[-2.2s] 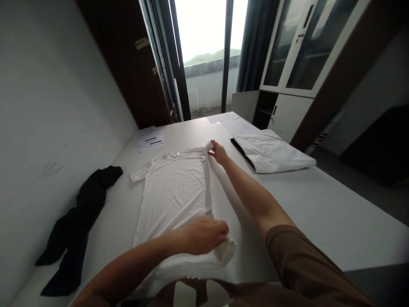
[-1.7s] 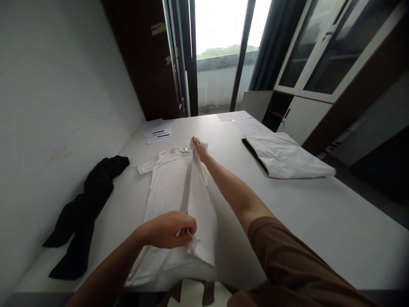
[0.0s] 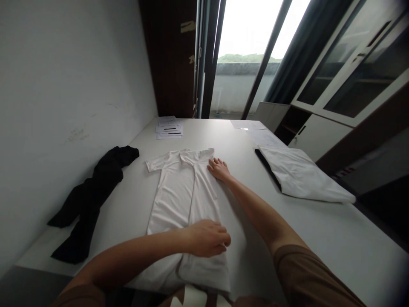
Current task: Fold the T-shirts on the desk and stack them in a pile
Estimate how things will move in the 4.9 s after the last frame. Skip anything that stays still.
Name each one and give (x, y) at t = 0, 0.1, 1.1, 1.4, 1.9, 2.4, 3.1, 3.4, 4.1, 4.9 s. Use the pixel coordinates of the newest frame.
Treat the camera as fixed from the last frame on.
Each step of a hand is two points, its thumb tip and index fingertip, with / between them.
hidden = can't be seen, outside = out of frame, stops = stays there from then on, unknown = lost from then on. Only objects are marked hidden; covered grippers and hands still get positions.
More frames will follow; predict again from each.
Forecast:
white T-shirt: (188, 203) (189, 202) (200, 192) (200, 192) (200, 192) (195, 197) (196, 196) (205, 197) stops
left hand: (226, 254)/(226, 249) (225, 246)/(228, 236) (232, 252)/(238, 228) (234, 259)/(241, 236) (216, 203)/(223, 197) (167, 163)/(166, 159) (180, 150)/(181, 146) (208, 152)/(209, 146) (195, 188)/(197, 177) (175, 227)/(171, 229)
right hand: (209, 167)/(210, 161) (209, 166)/(210, 160) (218, 162)/(217, 157) (217, 163)/(217, 157) (216, 168)/(215, 161) (212, 169)/(210, 163) (207, 165)/(205, 161) (224, 156)/(220, 157) (218, 158)/(220, 154) (212, 148)/(212, 149)

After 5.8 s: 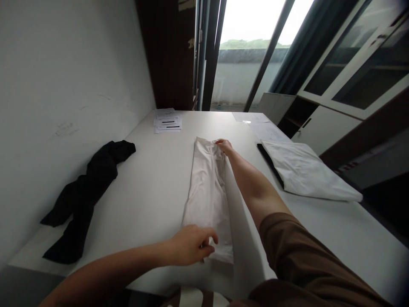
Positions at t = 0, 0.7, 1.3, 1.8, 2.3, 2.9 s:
left hand: (212, 251)/(217, 249) (221, 257)/(228, 233) (223, 271)/(233, 241) (232, 278)/(240, 246) (183, 201)/(200, 199) (193, 210)/(203, 198)
right hand: (218, 145)/(216, 144) (220, 144)/(222, 141) (207, 155)/(207, 149) (220, 177)/(214, 170) (231, 214)/(217, 198) (219, 234)/(205, 225)

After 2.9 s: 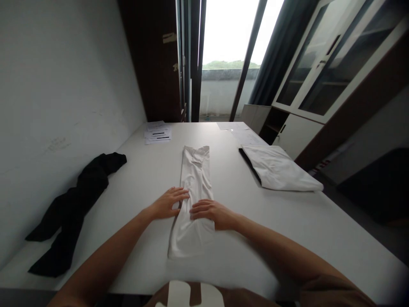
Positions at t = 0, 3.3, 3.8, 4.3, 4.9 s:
white T-shirt: (196, 194) (188, 210) (195, 198) stops
right hand: (204, 228)/(191, 221) (192, 212)/(185, 214) (204, 174)/(204, 174) (204, 172)/(205, 171) (205, 170)/(205, 170)

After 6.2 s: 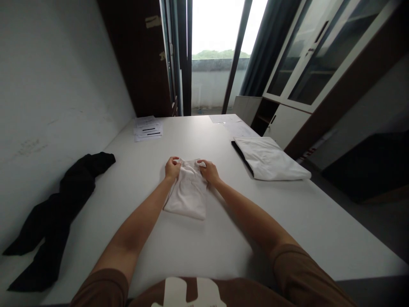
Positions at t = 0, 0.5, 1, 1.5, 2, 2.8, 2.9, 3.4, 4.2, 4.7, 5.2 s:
left hand: (182, 162)/(179, 160) (194, 165)/(191, 163) (188, 166)/(182, 158) (181, 174)/(182, 168) (201, 223)/(209, 208) (202, 232)/(211, 214) (202, 232)/(211, 214) (201, 191)/(202, 182) (201, 198)/(203, 185) (212, 221)/(218, 202) (210, 208)/(213, 195)
right hand: (202, 168)/(198, 163) (202, 164)/(201, 159) (207, 164)/(205, 157) (205, 163)/(204, 159) (191, 173)/(188, 169) (182, 173)/(179, 165) (184, 169)/(181, 163) (201, 175)/(200, 166) (206, 171)/(206, 164) (208, 169)/(210, 165) (208, 169)/(210, 165)

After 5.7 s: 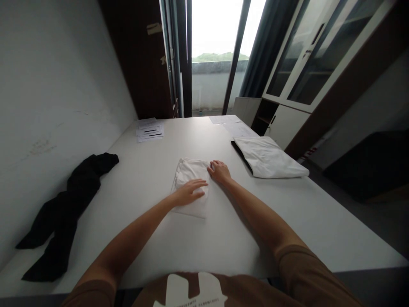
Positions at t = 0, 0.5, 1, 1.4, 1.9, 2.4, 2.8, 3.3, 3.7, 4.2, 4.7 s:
left hand: (203, 194)/(208, 186) (197, 191)/(197, 178) (198, 192)/(197, 179) (195, 188)/(193, 176) (188, 182)/(186, 172) (186, 181)/(186, 173) unknown
right hand: (209, 168)/(210, 164) (208, 168)/(210, 164) (208, 168)/(210, 164) (209, 168)/(210, 164) (209, 168)/(210, 165) (208, 168)/(211, 163) (207, 170)/(208, 168) (201, 172)/(200, 159) (201, 172)/(199, 165) (201, 171)/(201, 158) (202, 171)/(198, 164)

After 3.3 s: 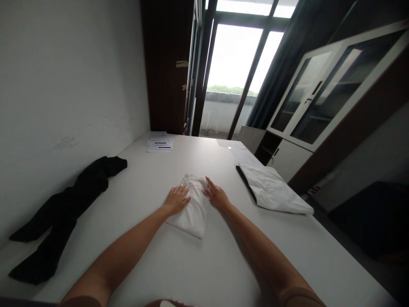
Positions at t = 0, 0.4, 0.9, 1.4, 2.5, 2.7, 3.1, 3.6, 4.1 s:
white T-shirt: (192, 205) (192, 205) (194, 203) (195, 208) (201, 207) (206, 206) (251, 194) (290, 183) (271, 183)
left hand: (189, 198)/(189, 189) (189, 197)/(190, 189) (192, 201)/(193, 191) (181, 184)/(183, 183) (190, 185)/(185, 173) (189, 184)/(186, 174) (190, 189)/(192, 182) stops
right hand: (206, 190)/(206, 178) (205, 191)/(204, 183) (205, 190)/(207, 177) (207, 189)/(203, 182) (207, 184)/(202, 177) (210, 183)/(203, 175) (248, 169)/(241, 161) (277, 159)/(269, 153) (270, 166)/(267, 162)

